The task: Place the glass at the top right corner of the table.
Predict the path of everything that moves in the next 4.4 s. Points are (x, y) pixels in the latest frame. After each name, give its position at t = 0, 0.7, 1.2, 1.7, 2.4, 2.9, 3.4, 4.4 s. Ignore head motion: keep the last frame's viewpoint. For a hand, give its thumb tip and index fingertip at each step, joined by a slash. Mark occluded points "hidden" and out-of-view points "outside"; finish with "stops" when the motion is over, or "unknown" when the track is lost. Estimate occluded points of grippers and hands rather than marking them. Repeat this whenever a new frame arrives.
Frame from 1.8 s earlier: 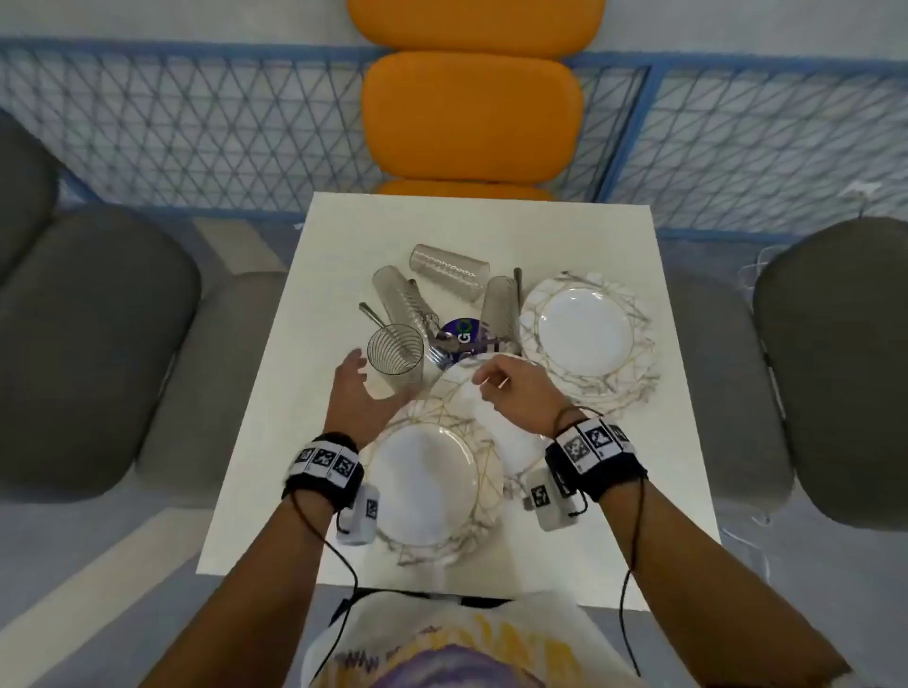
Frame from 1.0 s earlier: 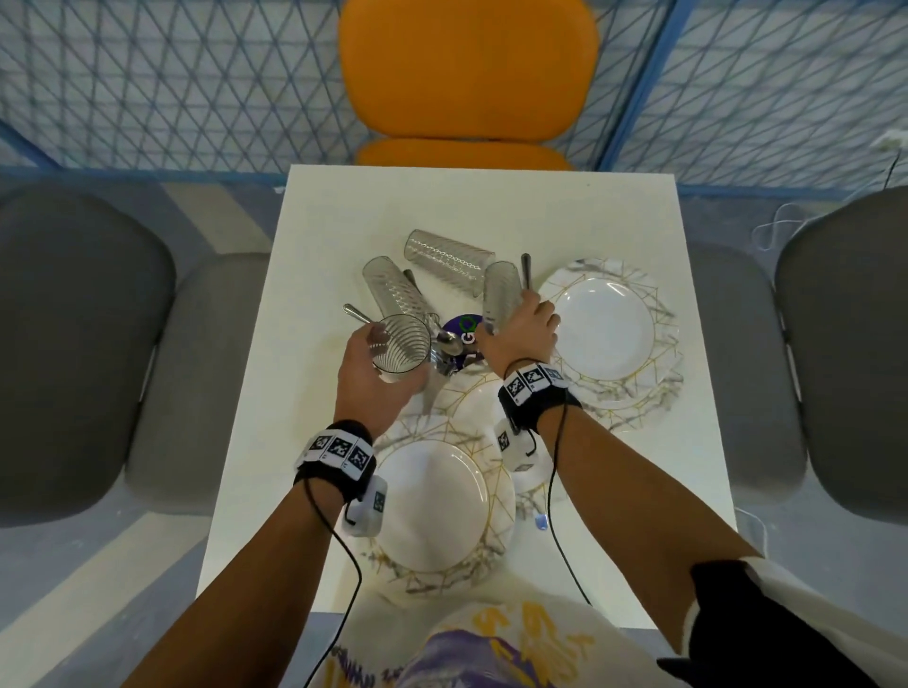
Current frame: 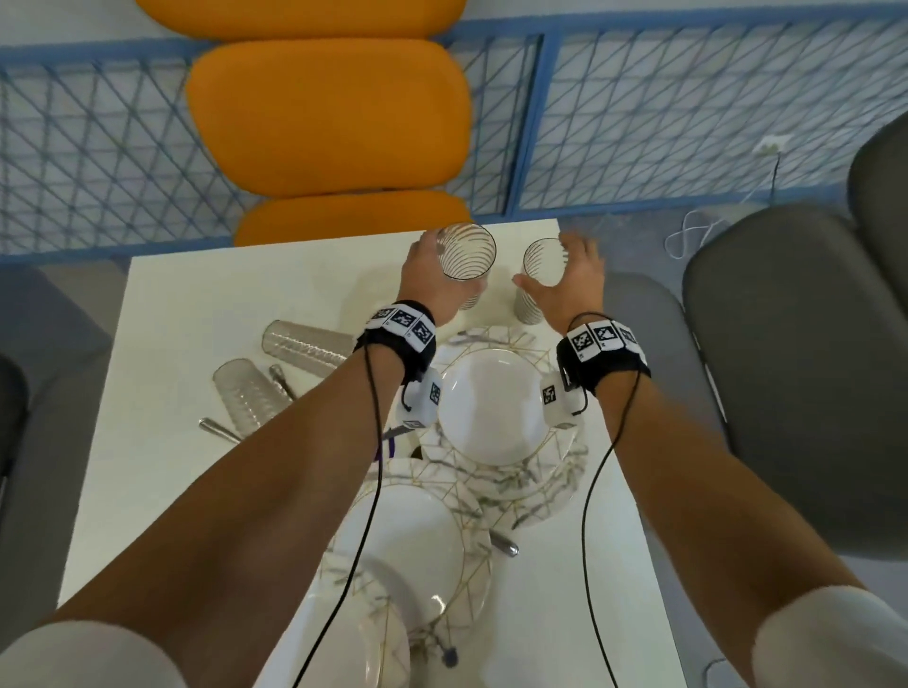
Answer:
ribbed clear glass: (465, 258) (495, 249) (503, 204) stops
ribbed clear glass: (541, 274) (555, 246) (557, 202) stops
ribbed clear glass: (251, 396) (251, 396) (251, 396) (251, 396) (251, 396) (252, 396) (245, 378) (498, 251)
ribbed clear glass: (308, 348) (308, 348) (308, 348) (308, 348) (308, 348) (307, 351) (365, 312) (567, 252)
left hand: (485, 281)/(441, 233) (517, 257)/(475, 229) (526, 207)/(482, 188) (531, 206)/(474, 185) (297, 372)/(298, 361) (297, 431)/(246, 398) (262, 398)/(203, 382) (526, 255)/(471, 222)
right hand: (514, 280)/(558, 246) (537, 247)/(580, 232) (539, 201)/(575, 194) (532, 197)/(586, 198) (376, 345)/(373, 325) (326, 395)/(329, 342) (352, 329)/(403, 279) (543, 246)/(595, 220)

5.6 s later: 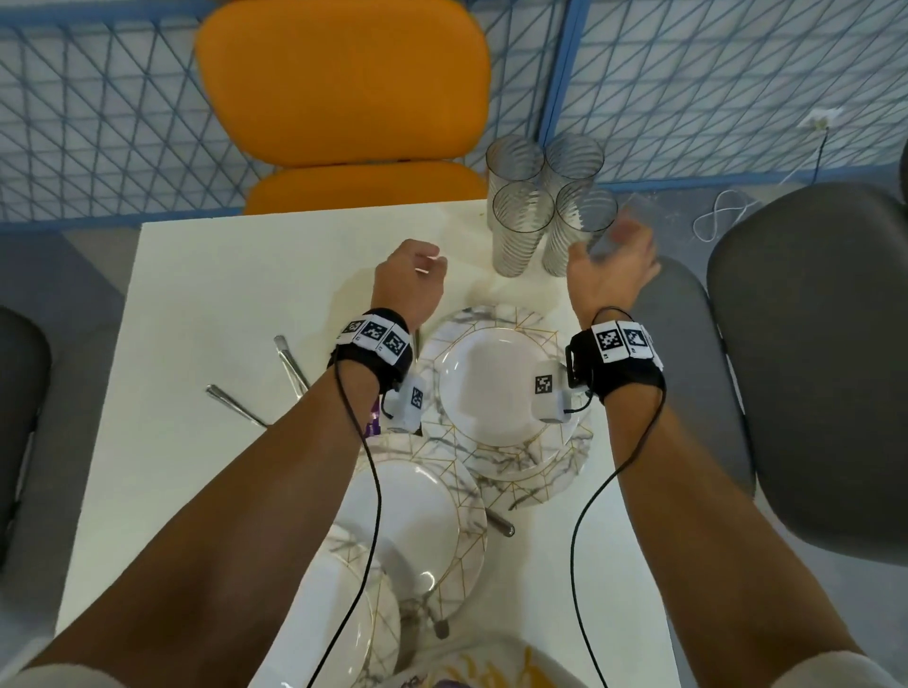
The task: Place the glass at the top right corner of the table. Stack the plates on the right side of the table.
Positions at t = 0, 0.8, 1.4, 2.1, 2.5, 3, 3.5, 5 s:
white marbled plate with gold lines: (318, 620) (318, 620) (302, 488) (229, 457) (267, 460) (354, 441) (350, 430) (379, 439)
white marbled plate with gold lines: (400, 525) (400, 525) (395, 546) (432, 481) (393, 433) (352, 438) (345, 431) (376, 441)
white marbled plate with gold lines: (497, 386) (497, 386) (497, 386) (497, 386) (497, 386) (497, 386) (501, 382) (380, 429)
left hand: (439, 258)/(437, 254) (281, 507)/(286, 517) (188, 484)/(205, 493) (108, 482)/(126, 489) (172, 472)/(185, 487) (264, 431)/(274, 423) (266, 421)/(273, 416) (307, 426)/(300, 420)
right hand: (578, 250)/(612, 228) (325, 553)/(342, 547) (390, 471)/(381, 486) (480, 455)/(481, 459) (452, 429)/(454, 424) (423, 417)/(442, 387) (550, 379)/(586, 356) (450, 395)/(460, 371)

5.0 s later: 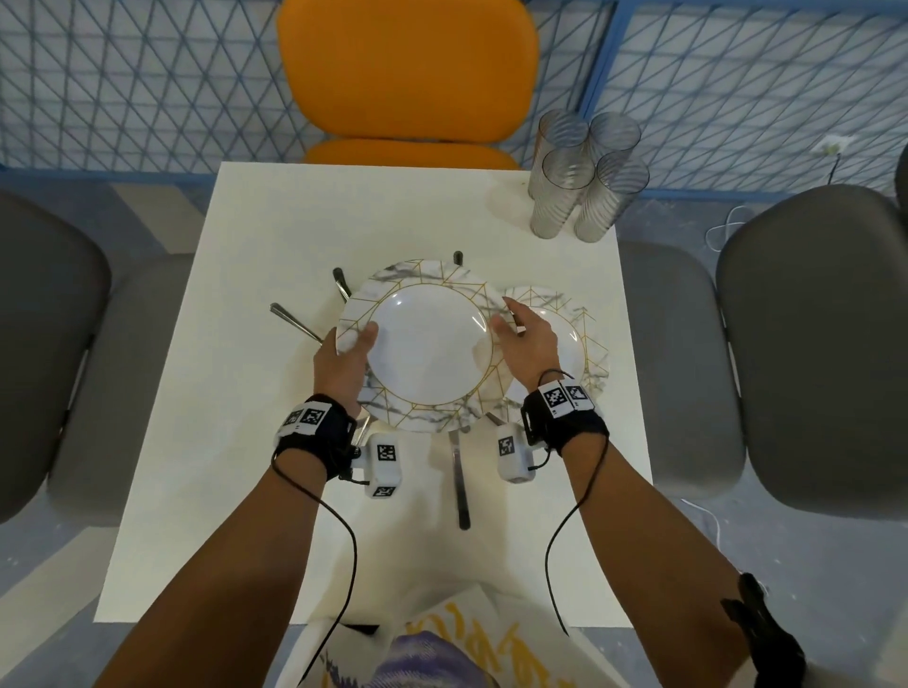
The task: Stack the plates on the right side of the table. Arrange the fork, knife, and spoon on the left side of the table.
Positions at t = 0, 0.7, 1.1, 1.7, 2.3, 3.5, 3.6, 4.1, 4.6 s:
white marbled plate with gold lines: (430, 349) (370, 348) (367, 354) (389, 356) (455, 365) (585, 359) stops
white marbled plate with gold lines: (430, 346) (370, 346) (367, 351) (389, 355) (455, 365) (585, 359) stops
white marbled plate with gold lines: (431, 342) (370, 343) (368, 350) (391, 353) (457, 363) (585, 358) stops
white marbled plate with gold lines: (549, 350) (554, 339) (484, 312) (395, 351) (459, 363) (584, 358) stops
metal fork: (493, 416) (493, 416) (493, 416) (493, 416) (493, 416) (493, 416) (493, 416) (473, 409) (390, 388)
left hand: (377, 323)/(367, 322) (318, 335)/(308, 337) (318, 334)/(306, 338) (305, 338)/(315, 339) (394, 327)/(393, 330) (463, 337)/(469, 334) (442, 348)/(449, 349) (423, 425)/(425, 434) (393, 382)/(403, 384)
right hand: (497, 314)/(504, 299) (616, 336)/(628, 331) (551, 306)/(556, 295) (465, 331)/(476, 305) (502, 363)/(537, 347) (628, 361)/(661, 345) (604, 363)/(619, 339) (483, 426)/(478, 402) (398, 404)/(399, 388)

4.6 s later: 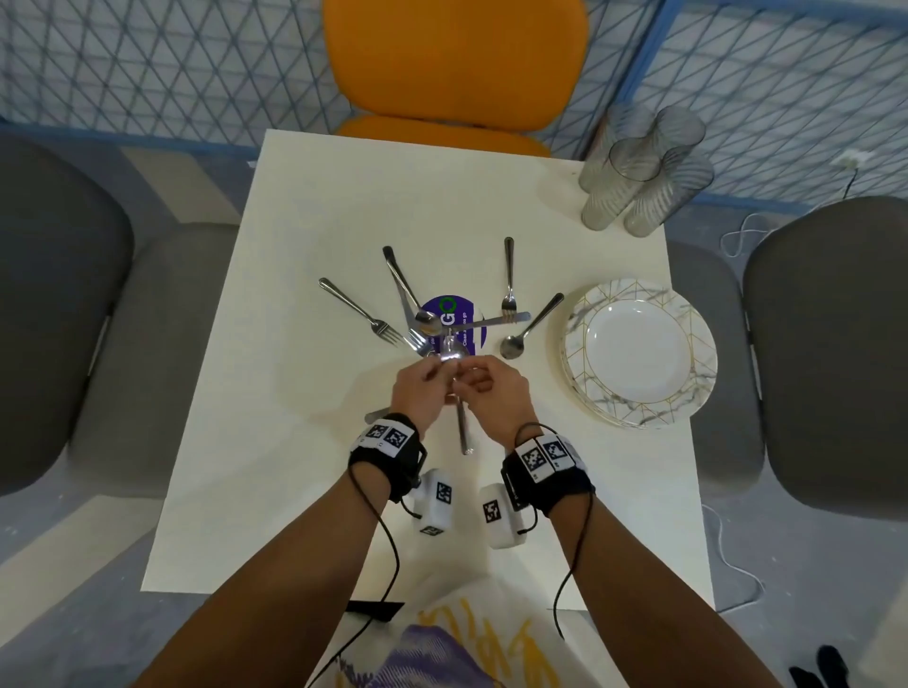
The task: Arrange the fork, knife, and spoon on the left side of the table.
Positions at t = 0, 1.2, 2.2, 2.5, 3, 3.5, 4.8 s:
metal fork: (451, 369) (350, 282) (348, 329) (350, 330) (349, 322) (385, 311) (395, 310)
metal fork: (360, 311) (373, 320) (350, 327) (351, 328) (351, 322) (384, 311) (394, 309)
metal fork: (426, 350) (426, 350) (427, 355) (424, 359) (437, 320) (390, 309) (397, 306)
left hand: (452, 363)/(462, 366) (359, 278)/(375, 284) (350, 322)/(369, 326) (356, 318)/(367, 329) (347, 312)/(366, 320) (383, 301)/(403, 304) (393, 308)/(404, 323)
right hand: (461, 385)/(461, 369) (401, 277)/(399, 276) (413, 336)/(413, 325) (409, 332)/(414, 323) (415, 272)/(414, 270) (408, 264)/(412, 262) (418, 258)/(420, 259)

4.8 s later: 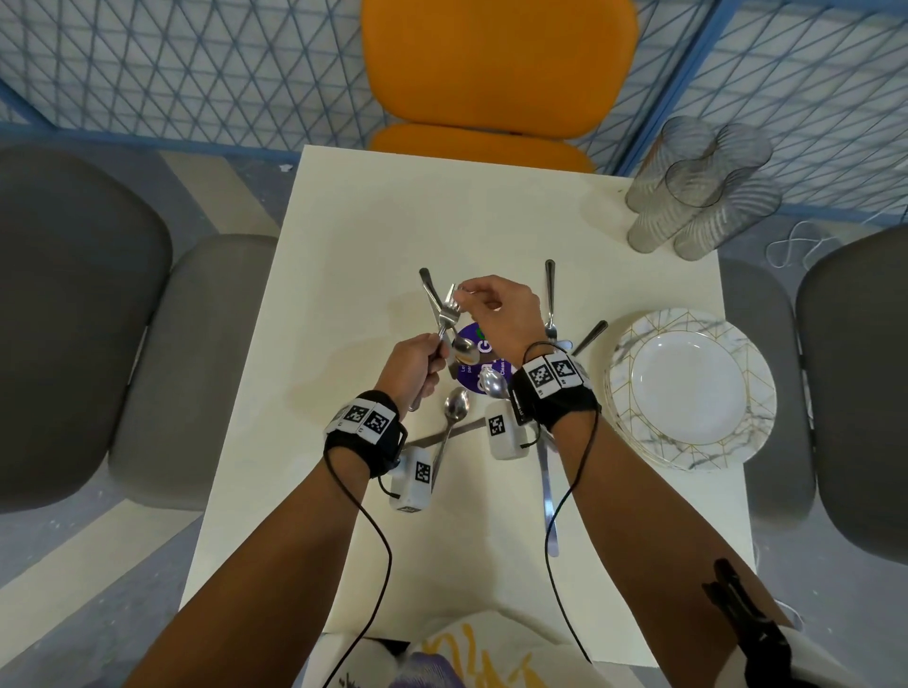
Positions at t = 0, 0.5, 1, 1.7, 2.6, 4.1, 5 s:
metal fork: (436, 345) (432, 335) (430, 319) (453, 349) (480, 342) (404, 358) (400, 359)
metal fork: (436, 345) (432, 335) (430, 319) (453, 349) (480, 342) (404, 358) (400, 359)
metal fork: (438, 342) (434, 333) (431, 319) (455, 348) (480, 342) (404, 358) (400, 359)
metal fork: (550, 302) (552, 294) (517, 279) (470, 332) (480, 341) (404, 358) (400, 359)
left hand: (433, 341)/(445, 358) (425, 339)/(446, 348) (423, 321)/(443, 331) (452, 340)/(464, 364) (475, 335)/(489, 355) (396, 376)/(397, 369) (433, 343)/(425, 347)
right hand: (461, 291)/(463, 291) (542, 308)/(561, 312) (524, 295)/(525, 298) (487, 316)/(496, 294) (496, 306)/(502, 302) (425, 324)/(416, 320) (455, 328)/(462, 322)

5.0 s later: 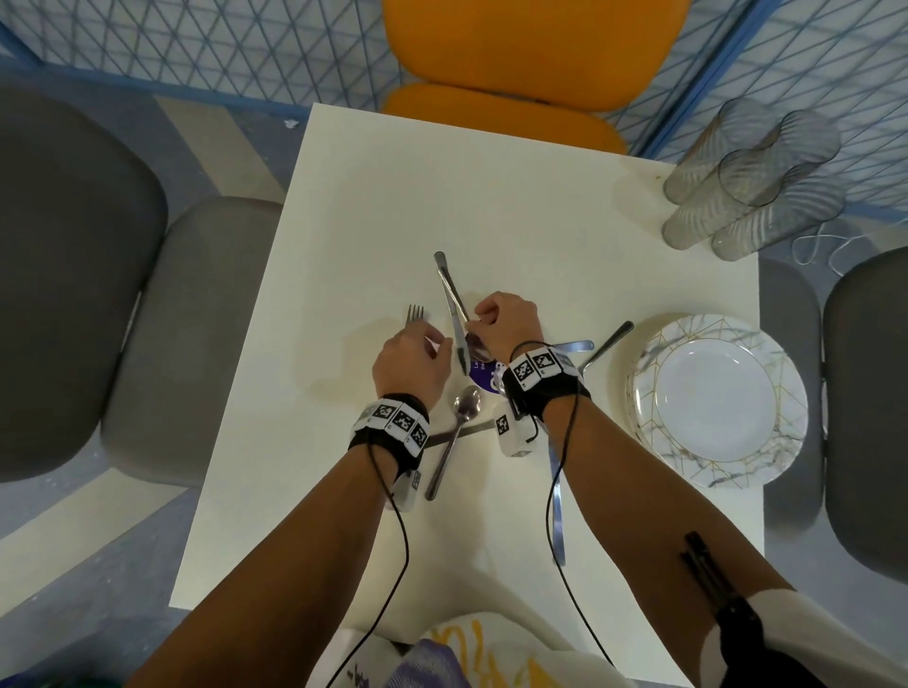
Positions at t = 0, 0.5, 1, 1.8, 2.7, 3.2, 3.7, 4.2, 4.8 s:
metal table knife: (454, 316) (461, 303) (472, 310) (469, 343) (429, 369) (488, 368) (506, 383) (508, 372) (427, 396)
metal table knife: (553, 349) (553, 349) (553, 349) (553, 349) (510, 358) (502, 331) (489, 347) (494, 337) (423, 359)
metal spoon: (463, 305) (503, 312) (501, 304) stops
metal table knife: (467, 431) (467, 431) (467, 431) (467, 431) (467, 431) (467, 431) (467, 431) (467, 431) (456, 451)
left hand: (448, 338)/(438, 341) (475, 349)/(458, 357) (454, 343)/(452, 353) (421, 263)/(421, 268) (416, 293)/(416, 293) (463, 284)/(464, 282) (472, 286)/(476, 279) (489, 314)/(514, 340) (419, 349)/(430, 365)
right hand: (471, 322)/(478, 315) (512, 338)/(523, 333) (508, 316)/(504, 312) (483, 339)/(475, 344) (481, 349)/(479, 349) (494, 268)/(496, 264) (482, 285)/(480, 271) (499, 268)/(505, 265) (466, 415)/(450, 393)

